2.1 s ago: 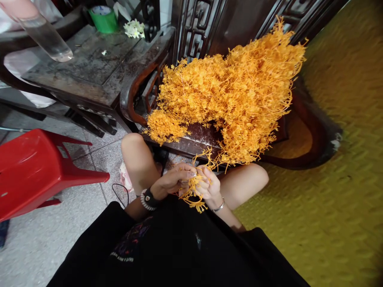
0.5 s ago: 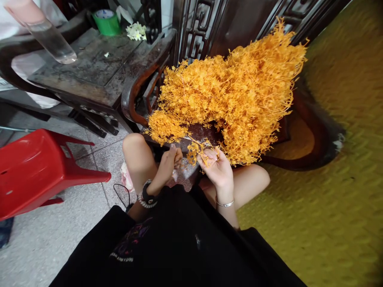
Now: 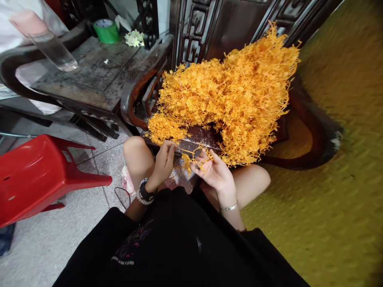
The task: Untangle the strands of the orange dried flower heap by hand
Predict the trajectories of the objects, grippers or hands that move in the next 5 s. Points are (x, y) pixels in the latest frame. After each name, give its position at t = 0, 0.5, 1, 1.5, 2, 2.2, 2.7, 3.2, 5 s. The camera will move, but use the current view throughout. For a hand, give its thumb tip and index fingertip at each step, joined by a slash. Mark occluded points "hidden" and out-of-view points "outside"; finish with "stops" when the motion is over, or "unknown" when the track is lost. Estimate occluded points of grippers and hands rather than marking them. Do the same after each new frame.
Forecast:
orange branching flower sprig: (194, 158) (197, 168) (199, 162) (203, 175) (203, 201) (203, 203) (193, 165) (199, 167) (216, 207)
left hand: (174, 146)/(177, 148) (191, 161)/(192, 160) (202, 161)/(200, 168) (199, 168)/(194, 176) (203, 185)/(196, 196) (200, 182)/(193, 193) (187, 157)/(183, 168) (194, 174)/(196, 174) (202, 211)/(189, 218)
right hand: (208, 149)/(206, 151) (212, 152)/(208, 146) (217, 151)/(213, 146) (229, 159)/(224, 161) (204, 173)/(212, 185) (216, 162)/(219, 179) (231, 170)/(223, 168) (218, 157)/(208, 177) outside/(360, 212)

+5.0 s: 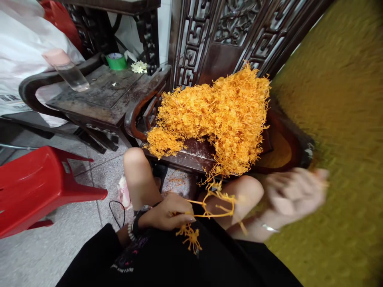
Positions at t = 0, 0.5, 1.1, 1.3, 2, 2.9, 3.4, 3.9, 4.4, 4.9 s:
orange branching flower sprig: (206, 210) (185, 181) (190, 180) (184, 189) (178, 178) (199, 201) (190, 208) (191, 185) (187, 172) (185, 168)
left hand: (194, 214)/(182, 223) (181, 173)/(178, 185) (186, 173)/(182, 183) (189, 175)/(186, 186) (177, 163)/(176, 175) (190, 175)/(184, 188) (184, 175)/(179, 190) (180, 168)/(176, 181) (176, 159)/(176, 172) (171, 157)/(178, 169)
right hand: (324, 176)/(316, 205) (239, 181)/(231, 189) (189, 182)/(194, 190) (191, 179)/(198, 195) (191, 176)/(185, 179) (201, 177)/(201, 191) (219, 170)/(214, 182) (215, 172)/(209, 182) (213, 168)/(213, 185) (194, 181)/(189, 181)

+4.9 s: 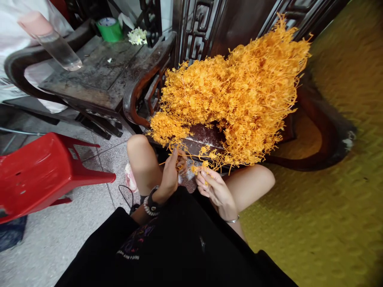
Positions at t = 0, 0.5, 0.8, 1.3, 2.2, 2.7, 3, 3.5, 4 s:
orange branching flower sprig: (193, 159) (195, 157) (199, 169) (199, 180) (196, 180) (188, 168) (196, 162) (188, 160) (191, 172)
left hand: (177, 147)/(185, 159) (183, 157)/(188, 171) (165, 162)/(176, 174) (203, 165)/(194, 178) (197, 171)/(187, 190) (189, 161)/(195, 166) (195, 164)/(199, 168) (190, 161)/(188, 178) (195, 170)/(193, 173)
right hand: (202, 174)/(197, 173) (204, 166)/(197, 169) (214, 181)/(204, 187) (203, 171)/(204, 177) (224, 164)/(222, 179) (202, 162)/(202, 180) (199, 156)/(194, 164) (203, 154)/(197, 150) (195, 160)/(199, 173)

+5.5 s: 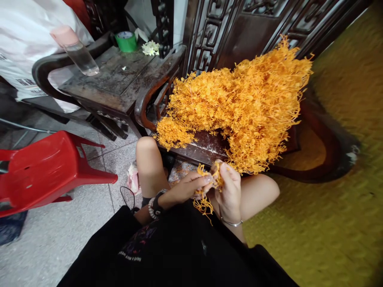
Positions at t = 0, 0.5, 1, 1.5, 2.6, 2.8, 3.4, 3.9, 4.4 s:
orange branching flower sprig: (202, 191) (201, 190) (194, 187) (191, 188) (170, 169) (172, 165) (181, 164) (194, 175) hidden
left hand: (212, 176)/(203, 191) (209, 184)/(193, 198) (203, 182)/(186, 189) (198, 179)/(183, 188) (169, 153)/(170, 165) (170, 146)/(175, 158) (172, 118)/(172, 114) (189, 130)/(187, 121) (228, 178)/(223, 179)
right hand: (220, 164)/(218, 177) (257, 157)/(245, 164) (201, 168)/(194, 173) (196, 167)/(203, 179) (162, 127)/(164, 111) (170, 125)/(167, 114) (188, 166)/(183, 164) (202, 174)/(197, 174) (246, 160)/(237, 155)

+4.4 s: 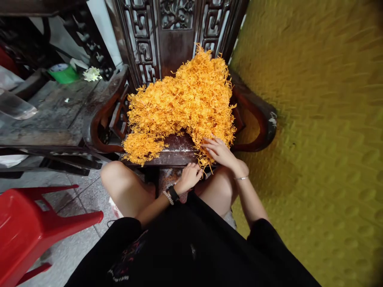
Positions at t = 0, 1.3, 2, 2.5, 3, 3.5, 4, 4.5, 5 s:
orange flower sprig with long stem: hidden hidden (169, 178) (160, 175) (163, 178) (161, 184) (169, 184) (165, 191) (170, 191)
right hand: (208, 148)/(201, 147) (200, 154)/(197, 144) (181, 156)/(172, 151) (181, 192)/(182, 190) (181, 186)/(187, 188) (169, 160)/(174, 164) (186, 142)/(188, 155) (182, 159)/(182, 169) (176, 168)/(181, 165)

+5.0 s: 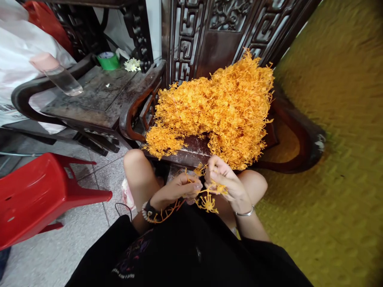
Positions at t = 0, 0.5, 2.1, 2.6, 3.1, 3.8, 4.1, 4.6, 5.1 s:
orange flower sprig with long stem: (194, 194) (185, 178) (195, 177) (208, 195) (191, 181) (189, 176) (189, 180) (192, 189) (190, 186)
left hand: (205, 184)/(193, 194) (183, 163)/(184, 176) (196, 168)/(197, 180) (213, 192)/(206, 203) (193, 169)/(193, 183) (191, 168)/(189, 177) (192, 170)/(189, 182) (196, 176)/(188, 188) (197, 174)/(192, 186)
right hand: (208, 172)/(210, 170) (267, 154)/(265, 141) (218, 166)/(207, 177) (258, 159)/(249, 180) (246, 169)/(237, 180) (198, 173)/(199, 183) (194, 176)/(195, 185) (210, 179)/(214, 191) (205, 182)/(207, 191)

